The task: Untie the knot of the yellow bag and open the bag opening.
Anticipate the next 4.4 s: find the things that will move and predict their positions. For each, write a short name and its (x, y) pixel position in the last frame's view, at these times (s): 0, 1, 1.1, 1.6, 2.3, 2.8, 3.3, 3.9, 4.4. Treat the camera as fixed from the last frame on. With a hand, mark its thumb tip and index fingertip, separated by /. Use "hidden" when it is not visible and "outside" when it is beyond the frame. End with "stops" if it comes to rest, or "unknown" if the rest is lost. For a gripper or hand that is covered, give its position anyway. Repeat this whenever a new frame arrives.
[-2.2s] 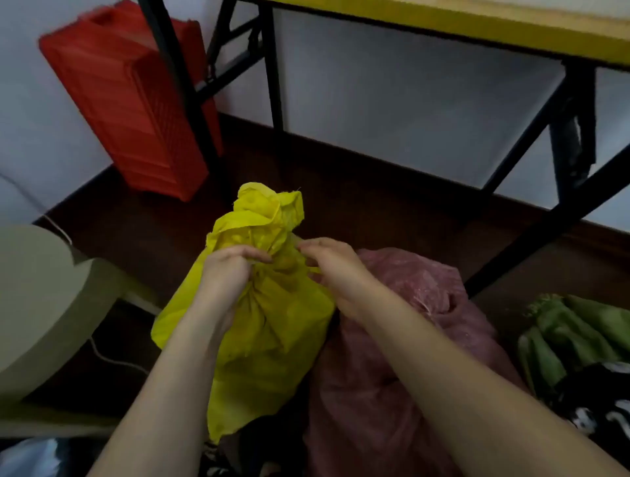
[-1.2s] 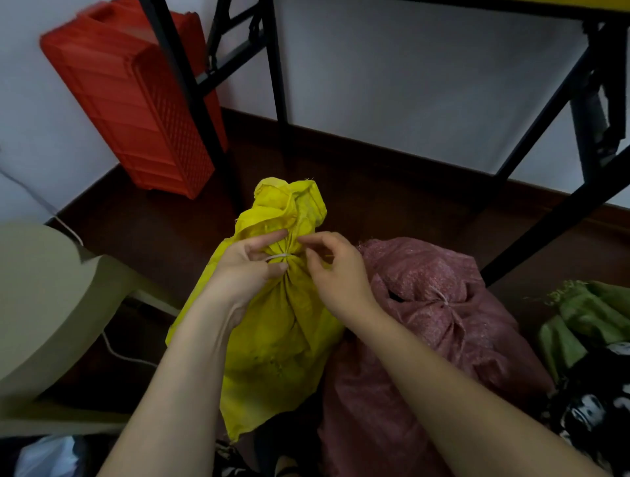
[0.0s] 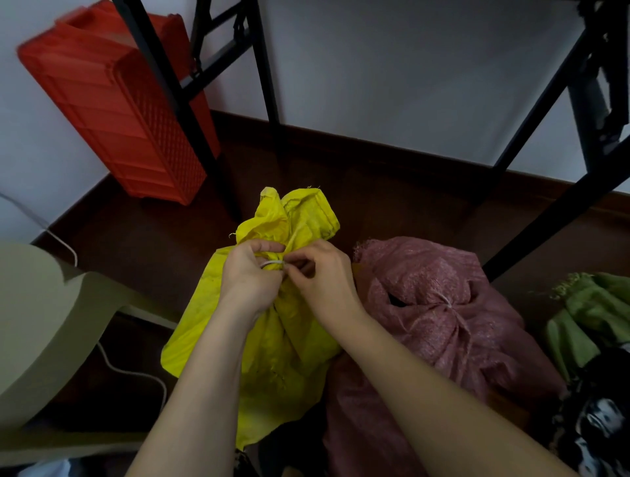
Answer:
thin white tie: (274, 263) (276, 257) (277, 257) (283, 256) (284, 253) stops
left hand: (283, 271)/(286, 247) (285, 260)/(283, 256) (285, 259)/(282, 258) (280, 254)/(281, 251) (288, 255)/(287, 250) (285, 251)/(283, 250) (292, 258)/(287, 242) (288, 252)/(287, 247) (287, 248)/(287, 244)
right hand: (285, 263)/(286, 257) (290, 258)/(288, 257) (291, 257)/(289, 258) (293, 256)/(292, 256) (293, 249)/(291, 249) (295, 249)/(293, 249) (292, 247)/(291, 246) (293, 249)/(291, 248) (290, 248)/(290, 243)

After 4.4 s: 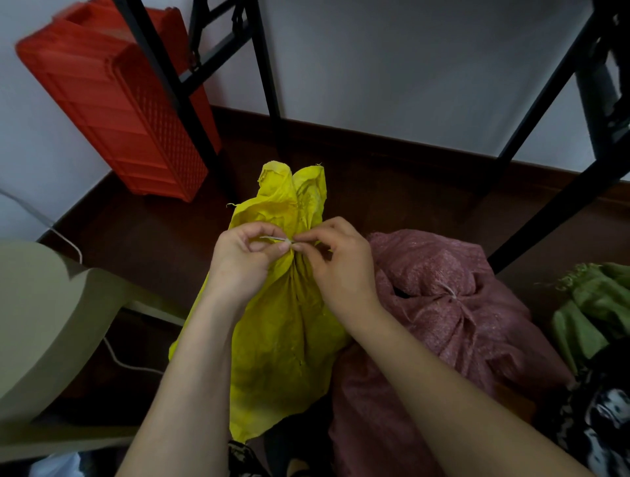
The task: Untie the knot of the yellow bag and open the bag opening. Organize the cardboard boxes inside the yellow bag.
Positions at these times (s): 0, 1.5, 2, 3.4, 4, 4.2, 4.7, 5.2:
yellow woven bag: (279, 313) (277, 310) (287, 299) (287, 299) (287, 299) (287, 299) (263, 323) (274, 353)
thin white tie: (288, 241) (319, 245) hidden hidden hidden hidden hidden hidden
left hand: (290, 241)/(290, 237) (283, 236)/(281, 234) (179, 195)/(179, 189) outside (237, 132)/(228, 113) (211, 205)/(181, 191) (183, 196)/(187, 186) (259, 237)/(263, 251)
right hand: (293, 241)/(293, 236) (330, 230)/(326, 228) (345, 213)/(330, 204) outside outside (375, 106)/(351, 93) (271, 158)/(273, 131) (310, 264)/(336, 258)

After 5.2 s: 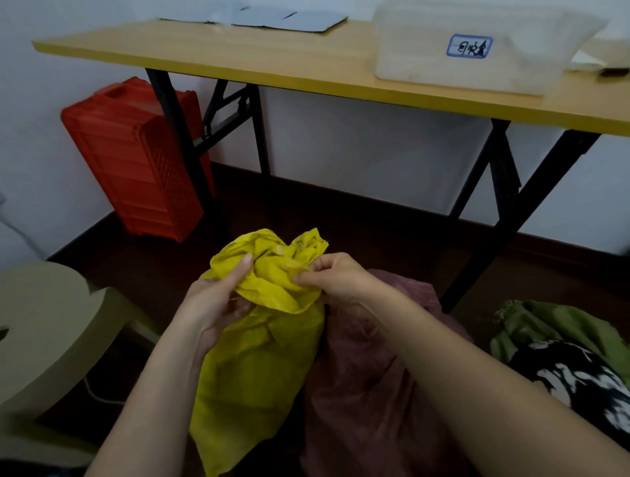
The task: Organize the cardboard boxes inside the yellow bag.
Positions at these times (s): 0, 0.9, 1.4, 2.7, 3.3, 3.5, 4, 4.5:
yellow woven bag: (258, 349) (250, 349) (255, 341) (261, 343) (266, 337) (267, 339) (266, 334) (262, 332)
left hand: (254, 258)/(254, 271) (226, 260)/(225, 248) (254, 268)/(251, 273) (269, 274)/(266, 249) (228, 266)/(227, 261) (247, 282)/(232, 273) (218, 257)/(225, 264) (210, 235)/(227, 237)
right hand: (289, 281)/(307, 276) (300, 284)/(308, 293) (317, 276)/(323, 252) (285, 249)/(287, 258) (350, 246)/(343, 234) (351, 259)/(340, 255) (348, 240)/(341, 244) (330, 259)/(350, 243)

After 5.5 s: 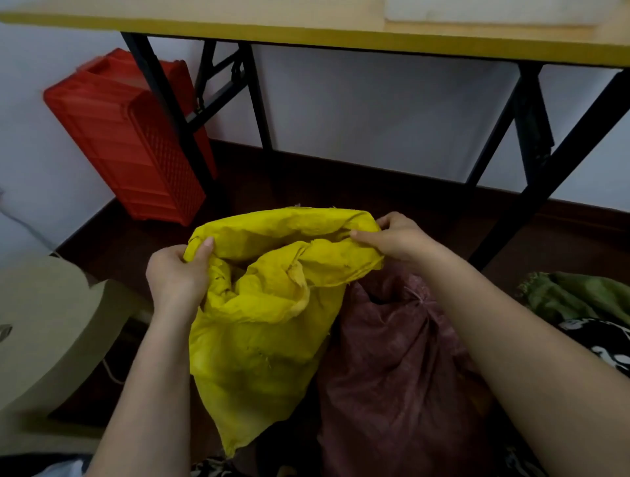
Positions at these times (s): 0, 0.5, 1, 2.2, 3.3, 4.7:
yellow woven bag: (268, 320) (263, 319) (258, 318) (264, 326) (256, 316) (274, 307)

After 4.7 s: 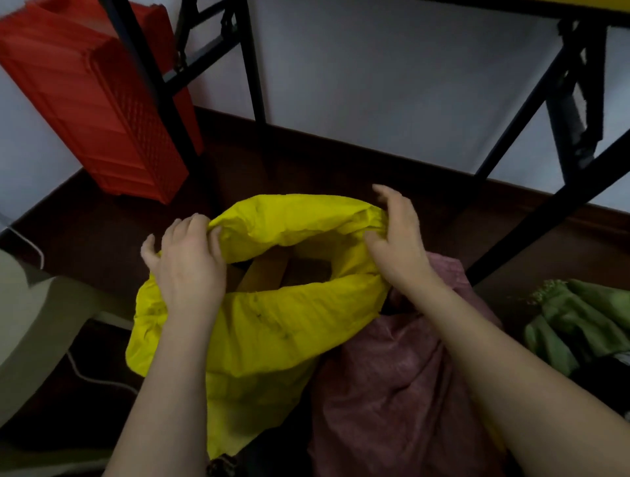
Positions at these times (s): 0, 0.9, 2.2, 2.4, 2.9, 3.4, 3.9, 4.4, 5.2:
yellow woven bag: (266, 320) (253, 331) (266, 323) (274, 323) (257, 305) (251, 320) (241, 318) (241, 323) (242, 329)
left hand: (214, 228)/(205, 227) (216, 258)/(205, 261) (173, 256)/(190, 249) (185, 259)/(199, 242) (202, 262)/(173, 236) (172, 306)/(138, 318) (147, 314)/(157, 302) (147, 281)/(156, 301) (130, 312)/(150, 304)
right hand: (367, 231)/(374, 186) (344, 220)/(341, 221) (296, 212)/(302, 209) (301, 224)/(308, 227) (303, 220)/(317, 198) (333, 265)/(345, 265) (334, 276)/(324, 260) (328, 266)/(334, 263) (346, 264)/(322, 266)

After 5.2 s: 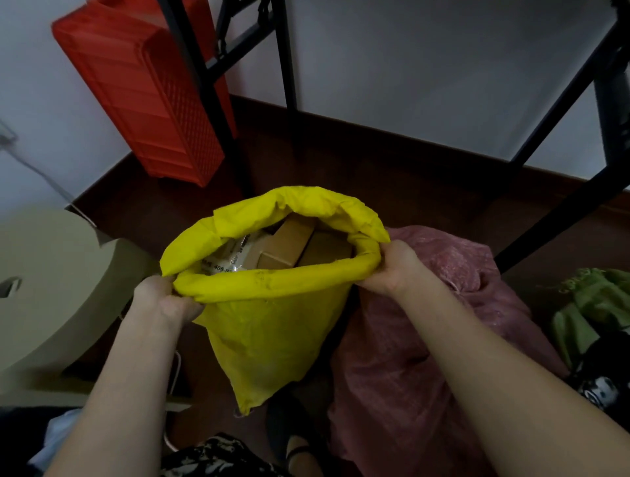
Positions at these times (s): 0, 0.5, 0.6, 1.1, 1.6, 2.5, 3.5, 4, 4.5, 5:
yellow woven bag: (274, 293) (281, 283) (281, 283) (283, 292) (292, 289) (291, 297) (294, 292) (286, 302) (286, 292) (284, 296)
left hand: (180, 271)/(195, 266) (193, 243)/(194, 251) (185, 246)/(192, 248) (171, 271)/(193, 266) (222, 240)/(207, 206) (229, 214)/(229, 217) (249, 260)/(232, 228) (215, 235)/(227, 236) (243, 248)/(202, 232) (207, 287)/(193, 300)
right hand: (372, 239)/(349, 240) (362, 221)/(368, 222) (368, 218)/(366, 238) (383, 234)/(368, 239) (391, 219)/(385, 191) (359, 204)/(355, 208) (360, 202)/(353, 211) (366, 216)/(366, 226) (344, 237)/(367, 213) (374, 255)/(380, 262)

